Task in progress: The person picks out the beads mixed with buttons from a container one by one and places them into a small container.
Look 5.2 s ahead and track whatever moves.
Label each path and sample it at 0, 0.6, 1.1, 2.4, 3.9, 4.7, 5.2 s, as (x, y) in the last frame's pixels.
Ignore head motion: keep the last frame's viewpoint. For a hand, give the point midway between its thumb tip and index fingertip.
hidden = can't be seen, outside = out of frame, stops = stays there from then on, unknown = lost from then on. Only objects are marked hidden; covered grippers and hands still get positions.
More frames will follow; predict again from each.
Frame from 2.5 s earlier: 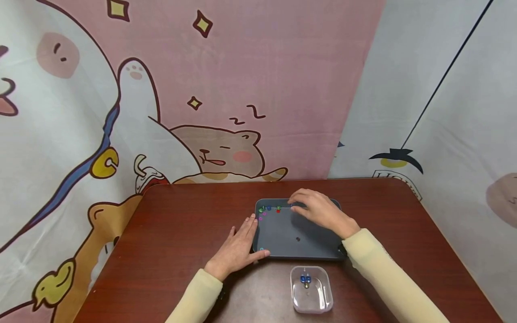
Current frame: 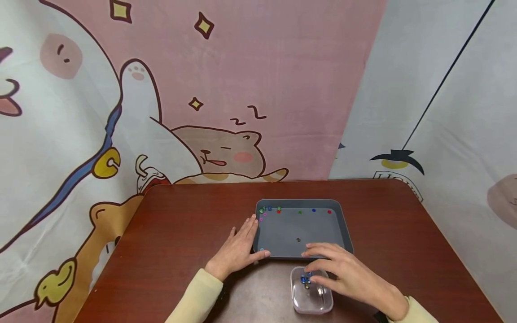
right hand: (313, 279) (315, 288) (313, 281) (291, 211) (285, 213) stops

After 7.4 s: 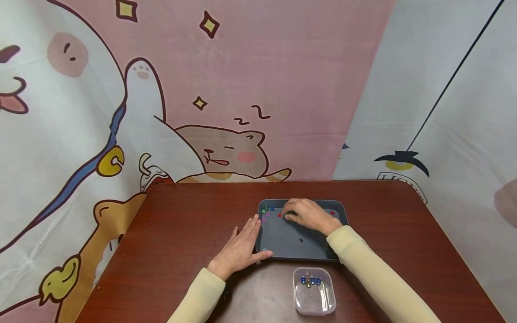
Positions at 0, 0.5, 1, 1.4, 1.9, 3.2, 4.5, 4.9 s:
light green glass bead: (284, 216) (288, 212) (291, 210) (295, 214) (302, 224) (318, 255) (319, 285) (319, 290)
right hand: (289, 217) (291, 213) (294, 213) (299, 217) (305, 226) (320, 258) (323, 288) (322, 288)

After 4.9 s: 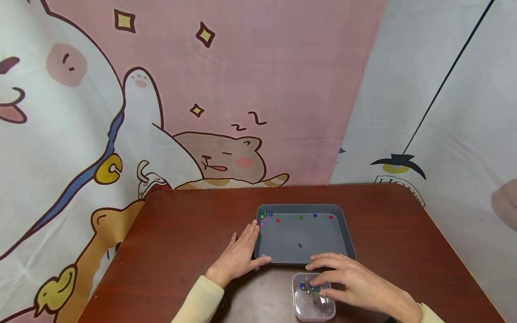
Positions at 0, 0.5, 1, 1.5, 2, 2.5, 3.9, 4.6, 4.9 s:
right hand: (321, 293) (316, 266) (298, 236) (285, 227) (278, 225) (276, 221) stops

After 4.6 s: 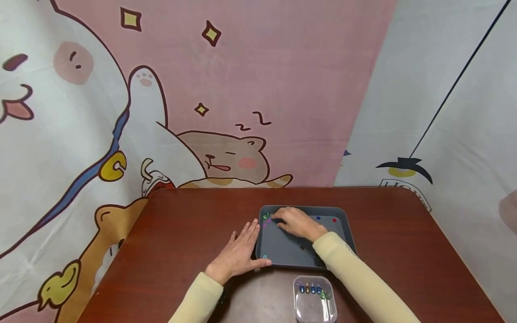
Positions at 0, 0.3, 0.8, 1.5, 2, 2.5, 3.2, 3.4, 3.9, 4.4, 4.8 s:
blue glass bead: (273, 218) (273, 218) (275, 219) (278, 220) (281, 215) (286, 212) (293, 221) (295, 225) (305, 237) (306, 251) (313, 263)
right hand: (279, 222) (280, 222) (281, 222) (282, 221) (283, 216) (288, 214) (296, 224) (299, 228) (308, 240) (310, 254) (316, 267)

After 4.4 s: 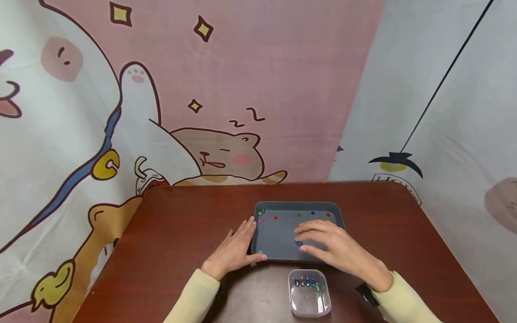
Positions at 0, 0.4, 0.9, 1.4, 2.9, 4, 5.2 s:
blue glass bead: (300, 244) (306, 256) (308, 272) (310, 282) (286, 287) stops
right hand: (304, 248) (310, 260) (312, 276) (316, 287) (290, 220) (272, 215) (268, 214)

